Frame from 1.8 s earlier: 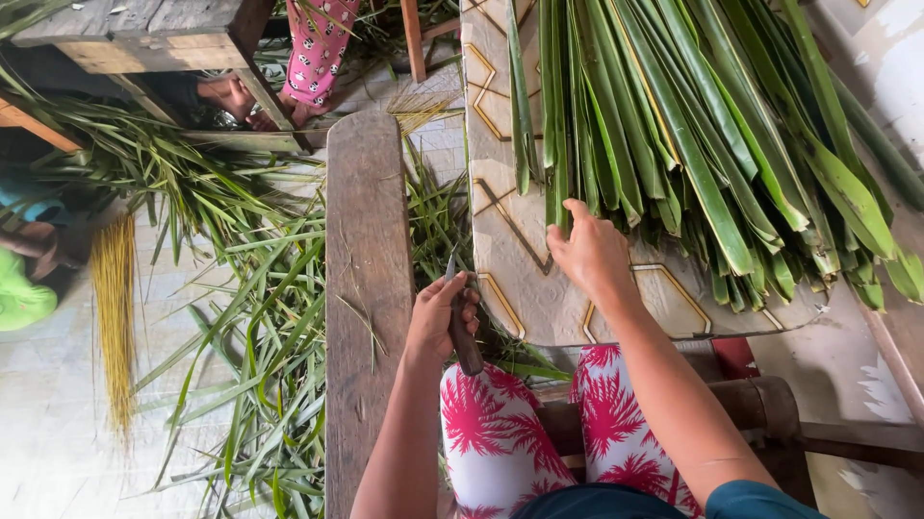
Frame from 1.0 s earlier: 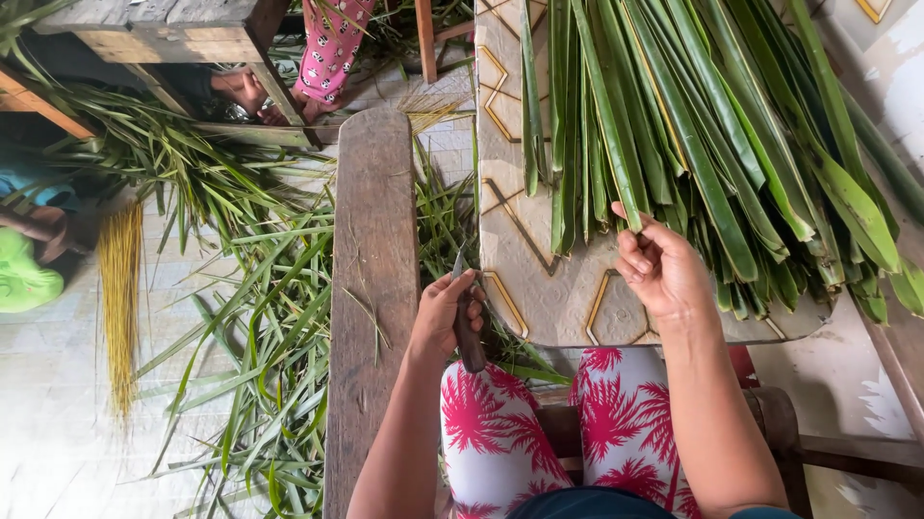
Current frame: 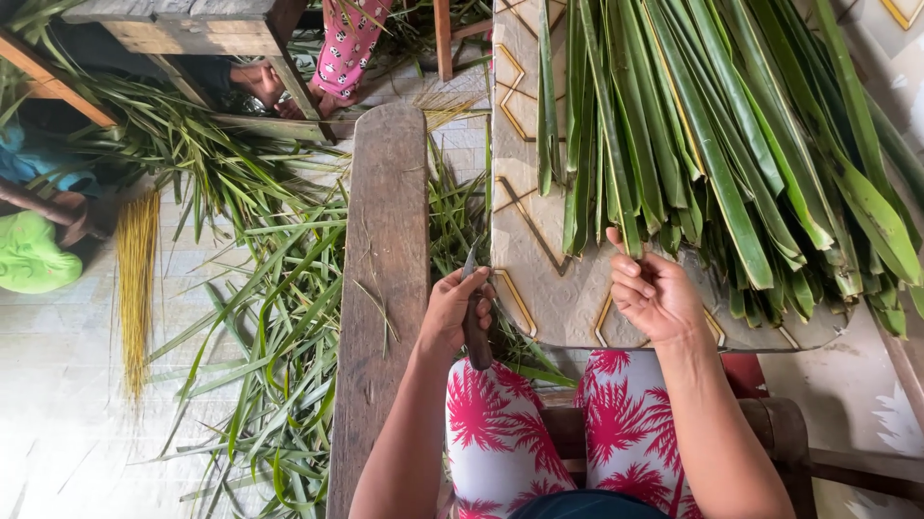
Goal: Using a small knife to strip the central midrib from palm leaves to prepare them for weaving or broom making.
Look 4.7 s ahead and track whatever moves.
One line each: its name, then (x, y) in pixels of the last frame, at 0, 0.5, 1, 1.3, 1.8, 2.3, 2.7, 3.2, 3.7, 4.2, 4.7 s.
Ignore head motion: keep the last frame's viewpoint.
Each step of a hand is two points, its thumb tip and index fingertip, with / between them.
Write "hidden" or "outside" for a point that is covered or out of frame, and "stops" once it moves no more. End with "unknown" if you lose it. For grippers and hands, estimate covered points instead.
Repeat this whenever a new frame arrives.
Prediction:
small knife with dark wooden handle: (472, 306) (472, 304) (473, 304) (472, 303) (466, 295) (468, 292) (460, 289) (458, 286) stops
single palm leaf with thin midrib: (605, 101) (600, 98) (546, 105) (529, 119) (416, 171) (347, 166) (373, 198) (380, 198) (385, 184) (401, 169) (410, 163)
left hand: (484, 269)/(484, 273) (485, 269)/(485, 272) (486, 269)/(486, 271) (485, 267)/(487, 271) (480, 261)/(476, 271) (474, 251)/(473, 266) (465, 251)/(470, 259) (459, 250)/(471, 249) (456, 248)/(464, 246) (456, 248)/(465, 245) (455, 248)/(459, 251)
right hand: (635, 253)/(606, 229) (623, 253)/(602, 231) (573, 262)/(564, 236) (559, 266)/(553, 243) (518, 308)/(500, 295) (505, 276)/(502, 287) (507, 279)/(508, 292) (511, 286)/(523, 299) (502, 296)/(504, 307) (489, 306)/(495, 317) (495, 312)/(495, 318)

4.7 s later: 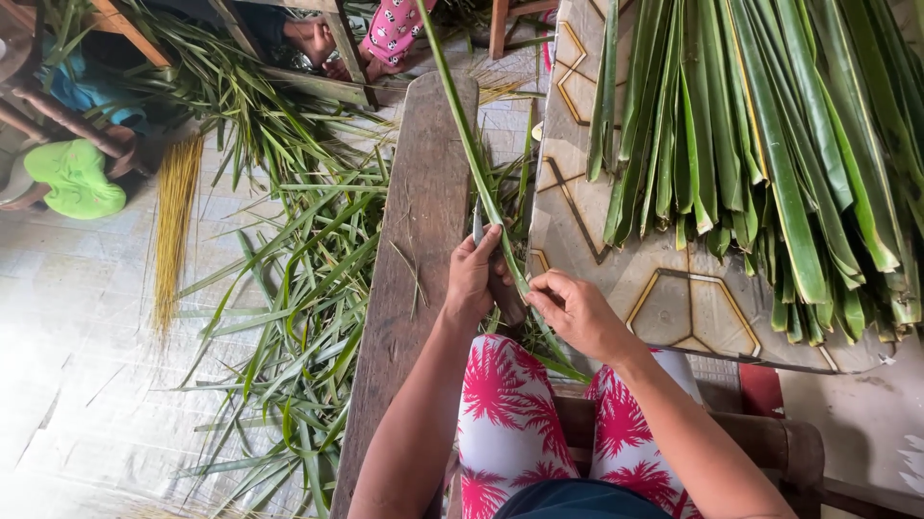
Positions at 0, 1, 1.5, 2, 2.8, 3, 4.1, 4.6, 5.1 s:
small knife with dark wooden handle: (488, 262) (489, 267) (496, 268) (492, 267) (485, 259) (484, 259) (524, 274) (514, 271) (491, 261)
single palm leaf with thin midrib: (465, 133) (516, 135) (527, 125) (506, 125) (411, 139) (392, 154) (401, 136) (396, 139) (407, 151)
left hand: (497, 226)/(500, 230) (493, 227)/(506, 240) (498, 226)/(513, 234) (496, 227)/(507, 233) (485, 219)/(495, 228) (480, 219)/(492, 240) (522, 244)/(534, 239) (515, 238)/(523, 227) (481, 226)/(486, 223)
right hand: (532, 295)/(530, 302) (501, 295)/(496, 302) (526, 261)/(532, 260) (505, 300)/(509, 292) (542, 258)/(539, 263) (545, 247)/(542, 248) (551, 206)/(550, 208) (533, 229)/(533, 229) (542, 250)/(544, 249)

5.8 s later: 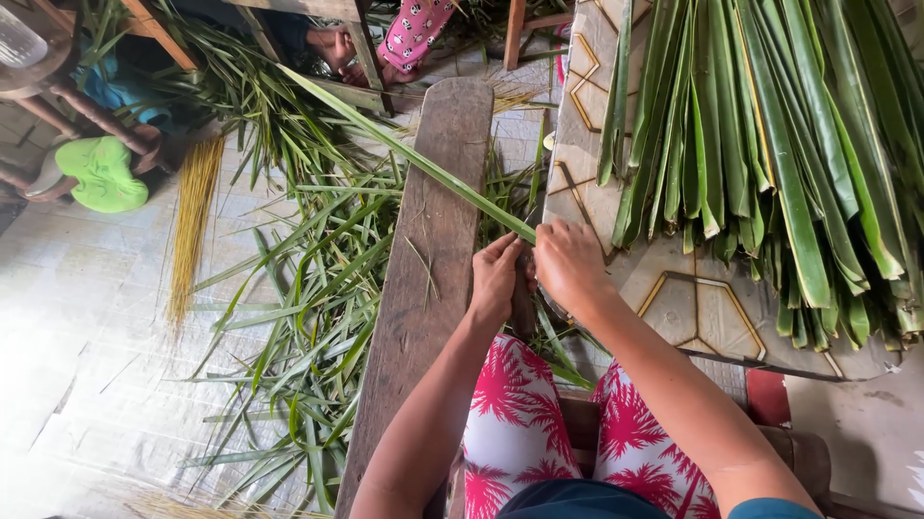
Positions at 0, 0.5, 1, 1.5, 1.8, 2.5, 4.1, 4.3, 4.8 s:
small knife with dark wooden handle: (520, 277) (511, 274) (501, 270) (500, 262) (483, 253) (436, 248) (330, 252) (358, 248) (412, 259)
single palm leaf with thin midrib: (414, 157) (415, 150) (441, 154) (484, 201) (512, 224) (560, 260) (602, 281) (565, 264) (506, 217)
left hand: (518, 240)/(523, 232) (522, 245)/(527, 237) (512, 238)/(517, 231) (505, 231)/(514, 223) (489, 222)/(496, 215) (437, 217)/(438, 205) (314, 231)/(309, 221) (342, 213)/(344, 198) (420, 230)/(428, 206)
right hand: (534, 248)/(544, 240) (546, 250)/(551, 251) (567, 277)/(572, 274) (657, 322)/(656, 321) (716, 357)/(713, 347) (809, 384)/(803, 370) (872, 366)/(873, 357) (790, 345)/(786, 317) (529, 248)/(525, 248)

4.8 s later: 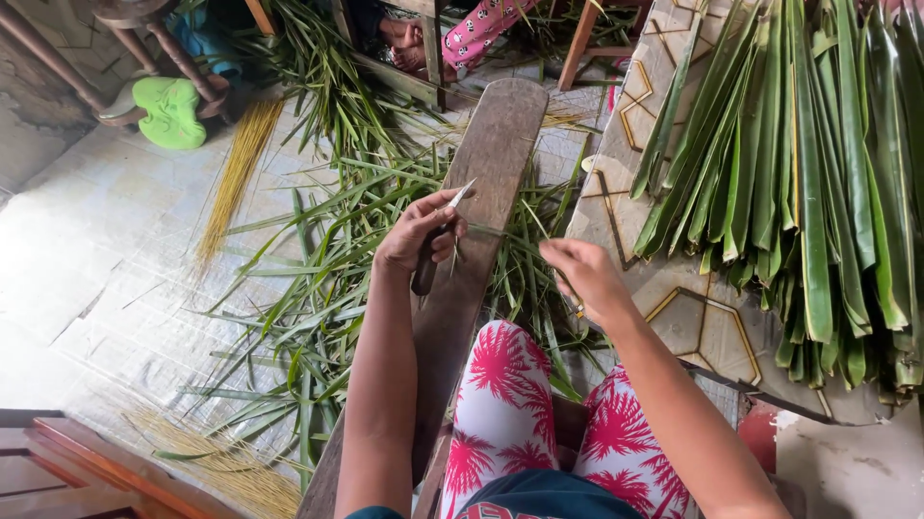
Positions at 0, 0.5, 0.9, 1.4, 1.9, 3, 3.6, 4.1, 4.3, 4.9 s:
small knife with dark wooden handle: (436, 235) (440, 240) (458, 232) (445, 226) (522, 270) (522, 286) (519, 291) (517, 290) (513, 287) (470, 254)
single palm leaf with thin midrib: (531, 216) (561, 196) (549, 172) (542, 302) (569, 296) (545, 234) (538, 238) (537, 243) (534, 238) (510, 239)
left hand: (449, 210)/(461, 191) (457, 217)/(469, 212) (468, 189)/(474, 184) (448, 188)/(460, 182) (547, 242)/(546, 251) (534, 254)/(543, 242) (539, 262)/(543, 252) (536, 262)/(537, 256) (531, 257)/(531, 253) (484, 223)/(484, 218)
right hand: (546, 249)/(543, 250) (560, 221)/(555, 210) (582, 305)/(583, 295) (620, 411)/(617, 395) (616, 376)/(603, 362) (557, 272)/(554, 273) (550, 265)/(553, 265) (550, 265)/(550, 268) (547, 267)/(548, 267) (542, 273)/(542, 272)

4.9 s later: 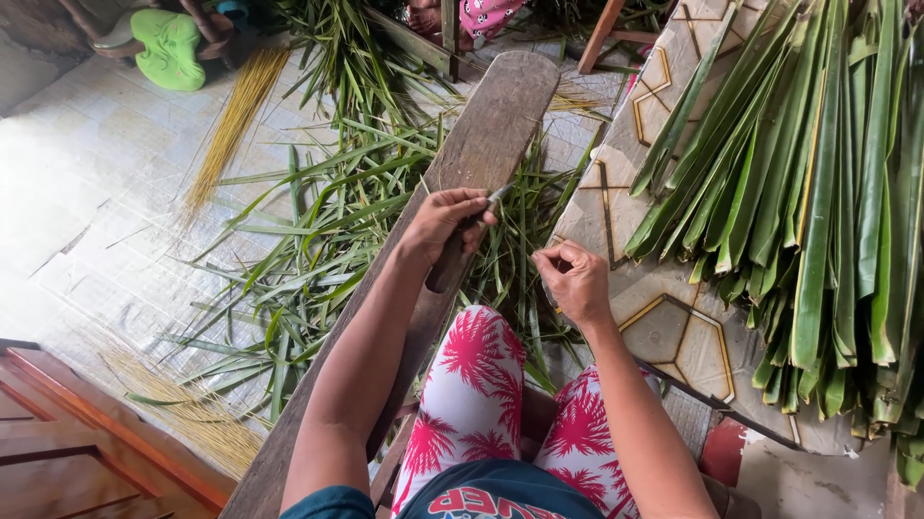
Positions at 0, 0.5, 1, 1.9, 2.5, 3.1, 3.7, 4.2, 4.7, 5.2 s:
small knife with dark wooden handle: (463, 231) (407, 210) (376, 203) (497, 264) (500, 264) (502, 265) (501, 264) (474, 241) (503, 268) (483, 248)
single palm leaf with thin midrib: (505, 219) (486, 221) (473, 226) (519, 201) (523, 198) (523, 204) (522, 200) (503, 198) (522, 203) (511, 205)
left hand: (481, 200)/(482, 195) (416, 170)/(419, 163) (379, 164)/(383, 157) (522, 236)/(529, 230) (523, 237)/(532, 231) (528, 238)/(534, 231) (525, 234)/(528, 229) (497, 208)/(501, 200) (529, 242)/(532, 237) (506, 219)/(508, 214)

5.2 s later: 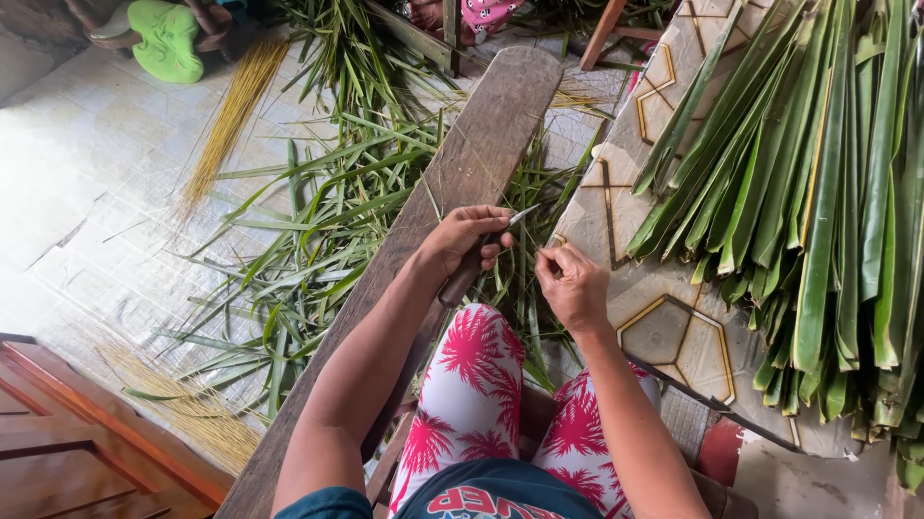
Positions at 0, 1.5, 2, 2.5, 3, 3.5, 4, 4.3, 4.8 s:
small knife with dark wooden handle: (481, 248) (453, 239) (494, 263) (473, 243) (449, 228) (411, 209) (390, 201) (398, 206) (488, 252)
single palm leaf with thin midrib: (510, 205) (514, 187) (518, 183) (507, 192) (494, 200) (483, 210) (490, 198) (508, 187) (512, 187)
left hand: (504, 219)/(506, 213) (477, 197)/(485, 187) (523, 232)/(531, 225) (498, 206)/(506, 197) (469, 186)/(476, 177) (424, 164)/(430, 154) (393, 154)/(397, 144) (410, 161)/(416, 145) (512, 222)/(523, 213)

